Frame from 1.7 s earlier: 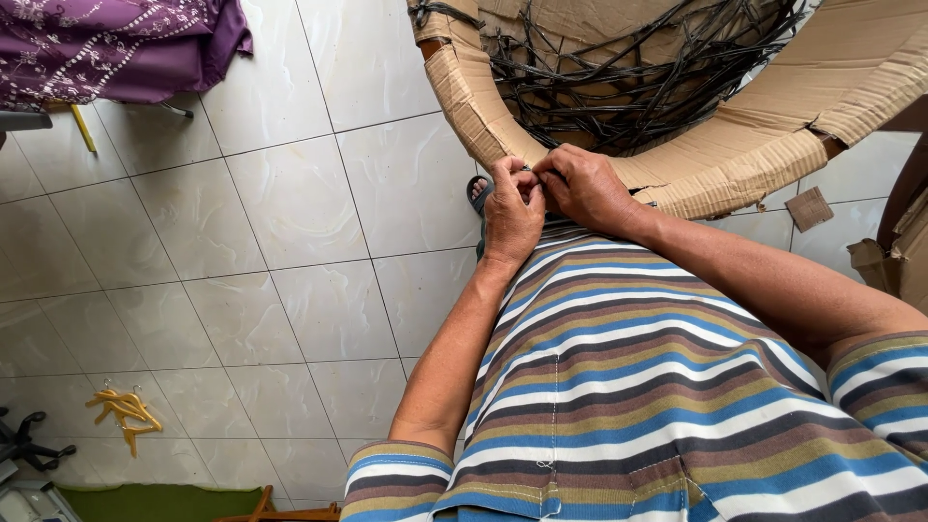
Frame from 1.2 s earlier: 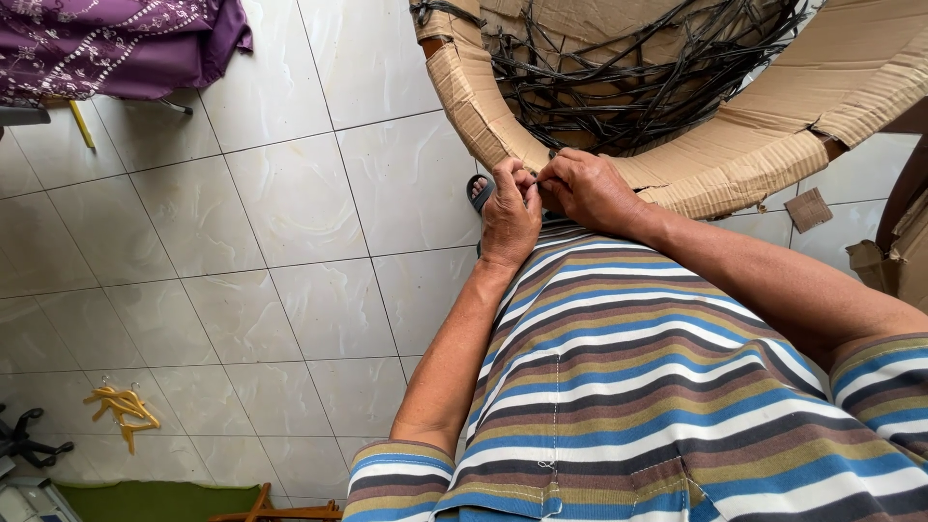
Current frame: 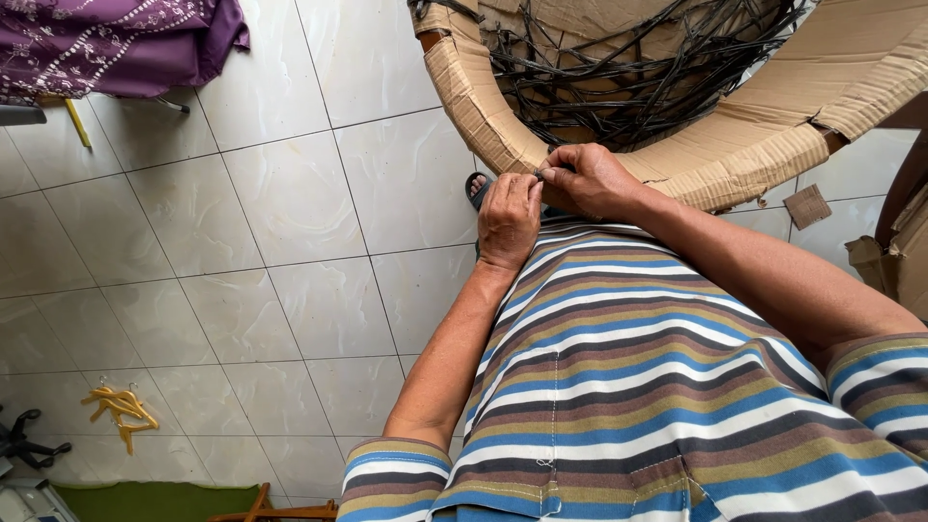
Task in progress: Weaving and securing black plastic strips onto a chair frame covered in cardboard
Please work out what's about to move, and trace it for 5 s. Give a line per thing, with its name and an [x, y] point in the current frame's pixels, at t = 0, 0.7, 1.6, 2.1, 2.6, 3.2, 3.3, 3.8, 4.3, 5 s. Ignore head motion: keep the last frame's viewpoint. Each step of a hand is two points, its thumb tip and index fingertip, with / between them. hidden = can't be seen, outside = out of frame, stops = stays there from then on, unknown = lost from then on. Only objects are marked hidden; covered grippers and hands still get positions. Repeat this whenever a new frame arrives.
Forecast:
left hand: [540, 182]/[535, 182] [539, 181]/[533, 186] [534, 190]/[530, 195] [532, 197]/[530, 198] [540, 199]/[538, 201] [519, 194]/[524, 192] [528, 193]/[530, 188] [543, 192]/[543, 183] stops
right hand: [543, 175]/[545, 179] [542, 180]/[544, 182] [554, 173]/[562, 175] [564, 173]/[572, 176] [563, 168]/[571, 171] [587, 159]/[586, 154] [583, 162]/[582, 156] [552, 186]/[553, 180] stops

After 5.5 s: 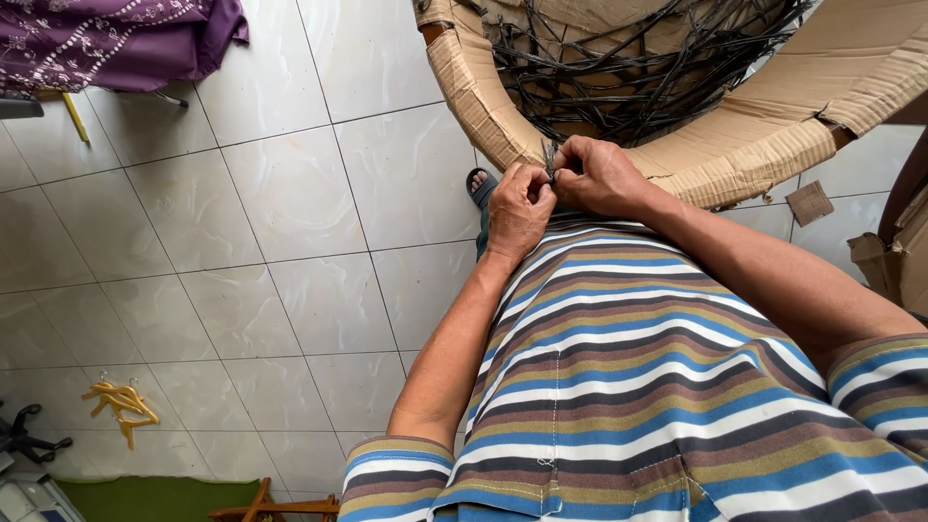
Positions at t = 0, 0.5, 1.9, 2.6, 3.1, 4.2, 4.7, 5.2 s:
right hand: [556, 177]/[558, 170] [557, 177]/[557, 170] [558, 176]/[556, 168] [561, 172]/[558, 166] [560, 176]/[557, 169] [558, 170]/[555, 163] [561, 154]/[559, 160] [568, 145]/[563, 143]

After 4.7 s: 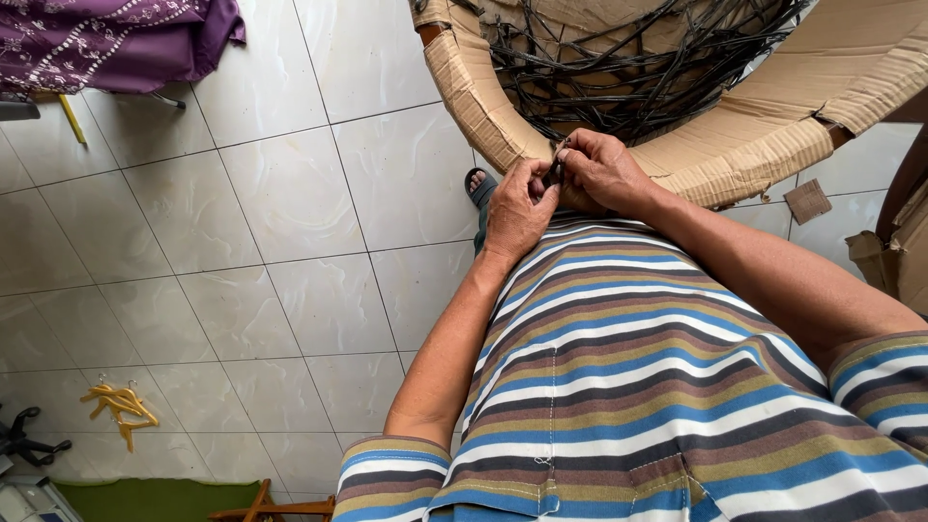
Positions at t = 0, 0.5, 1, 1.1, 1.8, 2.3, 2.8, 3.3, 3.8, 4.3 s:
black plastic strip: [554, 168] [559, 169] [555, 170] [558, 172] [551, 167] [531, 183] [537, 168] stops
left hand: [557, 188]/[549, 165] [560, 192]/[556, 174] [567, 194]/[565, 193] [564, 193]/[562, 193] [551, 190]/[552, 204] [545, 191]/[535, 188] [540, 183]/[525, 191] [529, 194]/[523, 197] [528, 205]/[523, 197] [534, 195]/[536, 200]
right hand: [560, 156]/[557, 161] [566, 146]/[561, 145] [557, 164]/[552, 157] [561, 163]/[553, 155] [549, 153]/[553, 154] [534, 186]/[534, 179] [537, 162]/[537, 161] [543, 156]/[545, 154] stops

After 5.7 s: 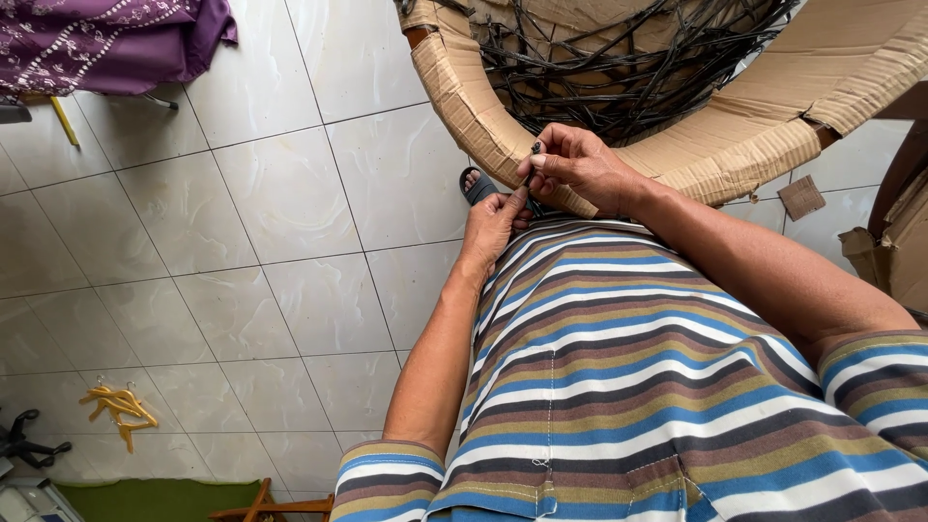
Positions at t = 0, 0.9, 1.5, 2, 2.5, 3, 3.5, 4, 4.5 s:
left hand: [529, 187]/[524, 206] [517, 212]/[518, 211] [527, 189]/[500, 195] [530, 191]/[529, 207] [524, 202]/[520, 211] [511, 193]/[519, 203] [502, 187]/[513, 198] [532, 185]/[527, 204] [531, 198]/[532, 210]

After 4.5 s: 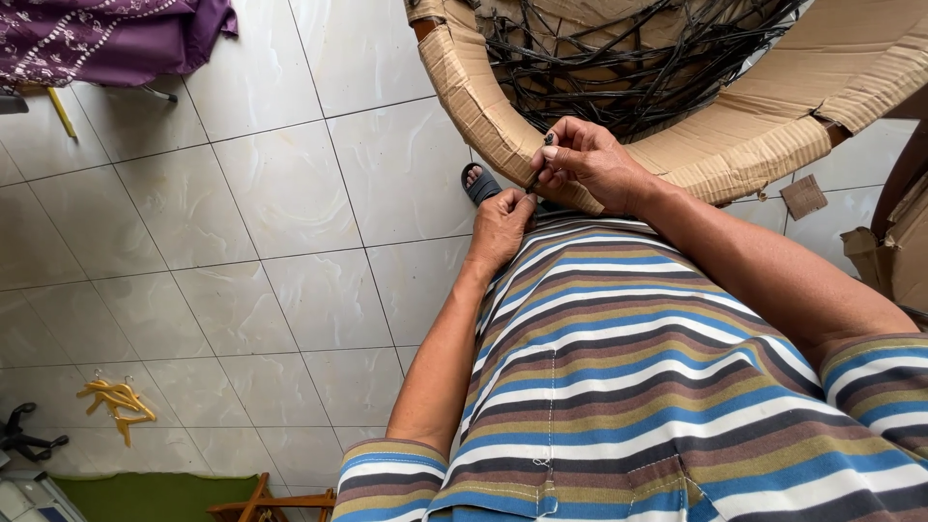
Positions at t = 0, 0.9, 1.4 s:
left hand: [535, 196]/[536, 208] [519, 199]/[515, 216] [527, 170]/[530, 191]

